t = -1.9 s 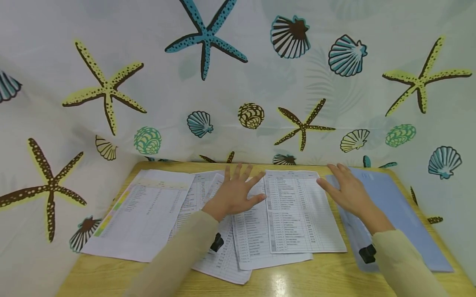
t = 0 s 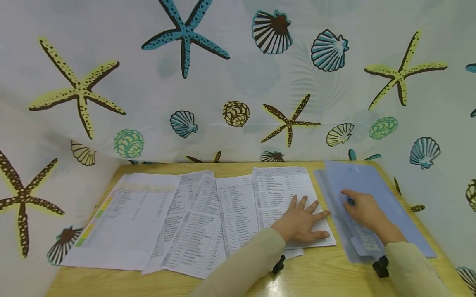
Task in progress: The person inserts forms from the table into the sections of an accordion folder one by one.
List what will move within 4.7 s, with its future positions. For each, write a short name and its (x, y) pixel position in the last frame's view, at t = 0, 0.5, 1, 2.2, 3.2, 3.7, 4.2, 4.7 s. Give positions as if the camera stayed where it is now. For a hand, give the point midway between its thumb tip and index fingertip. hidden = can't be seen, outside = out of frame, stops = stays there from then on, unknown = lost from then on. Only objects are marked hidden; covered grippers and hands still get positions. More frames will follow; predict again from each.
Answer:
translucent blue accordion folder: (372, 209) (372, 208) (371, 208) (367, 208) (370, 203) (370, 199) (371, 197) (368, 199)
left hand: (308, 214) (315, 221) (315, 222) unknown
right hand: (319, 193) (316, 193) (314, 190) (333, 172) (349, 157) (352, 152) (355, 153) (347, 158)

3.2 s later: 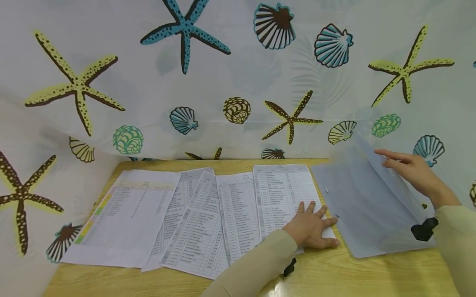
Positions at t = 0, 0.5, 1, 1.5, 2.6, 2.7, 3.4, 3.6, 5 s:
right hand: (351, 155) (355, 150) (357, 151) (349, 156) (341, 161) stops

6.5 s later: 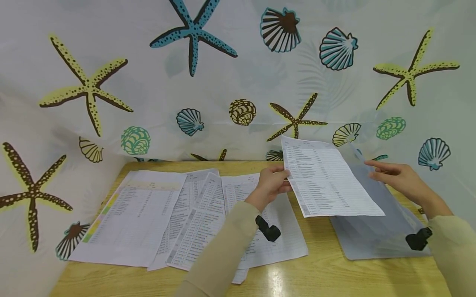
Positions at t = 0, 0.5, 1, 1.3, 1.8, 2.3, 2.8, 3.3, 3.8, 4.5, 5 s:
translucent blue accordion folder: (378, 206) (382, 207) (386, 209) (387, 209) (385, 207) (378, 207) (371, 207) (371, 207) (370, 207) (368, 207) (364, 207)
white printed form: (327, 177) (340, 184) (347, 186) (346, 188) (352, 185) (356, 188) (368, 187) (371, 185) (374, 184) (361, 188) (361, 188)
left hand: (272, 168) (283, 171) (287, 174) (289, 173) (294, 171) (305, 177) (318, 181) (322, 182) (324, 185) (292, 177) (247, 176)

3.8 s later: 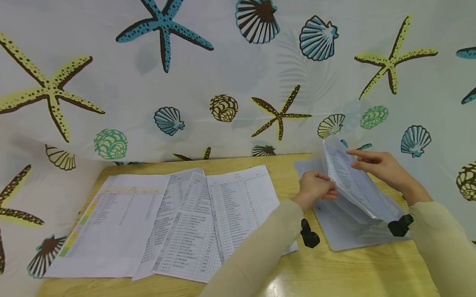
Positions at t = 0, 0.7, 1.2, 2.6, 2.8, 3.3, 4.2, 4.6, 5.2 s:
translucent blue accordion folder: (355, 199) (354, 199) (350, 199) (336, 203) (334, 203) stops
white printed form: (355, 181) (328, 185) stops
white printed form: (246, 211) (246, 211) (246, 211) (246, 211) (246, 211) (245, 224) (241, 216) (243, 206) (256, 194)
left hand: (311, 179) (279, 173) (233, 174) (198, 195) (200, 195) (202, 196) (201, 186) (202, 182) (212, 175)

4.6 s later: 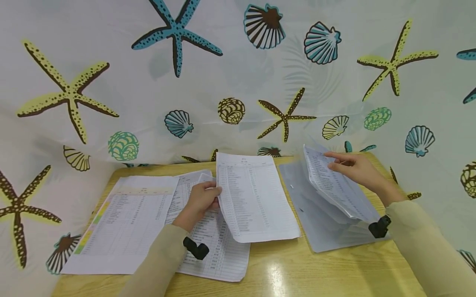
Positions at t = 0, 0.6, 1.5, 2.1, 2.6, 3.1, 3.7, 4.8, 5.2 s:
white printed form: (256, 197) (268, 187) (285, 187) (291, 189) (292, 185) (298, 186) (300, 186) (308, 190) (309, 190)
left hand: (210, 182) (219, 176) (237, 173) (240, 171) (243, 169) (250, 171) (249, 172) (261, 173) (263, 175)

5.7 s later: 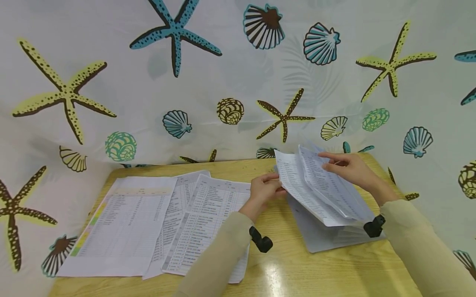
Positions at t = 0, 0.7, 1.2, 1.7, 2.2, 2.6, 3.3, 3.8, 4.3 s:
left hand: (265, 176) (271, 177) (274, 178) (275, 179) (278, 179) (276, 177) (243, 175) (221, 177) (200, 182)

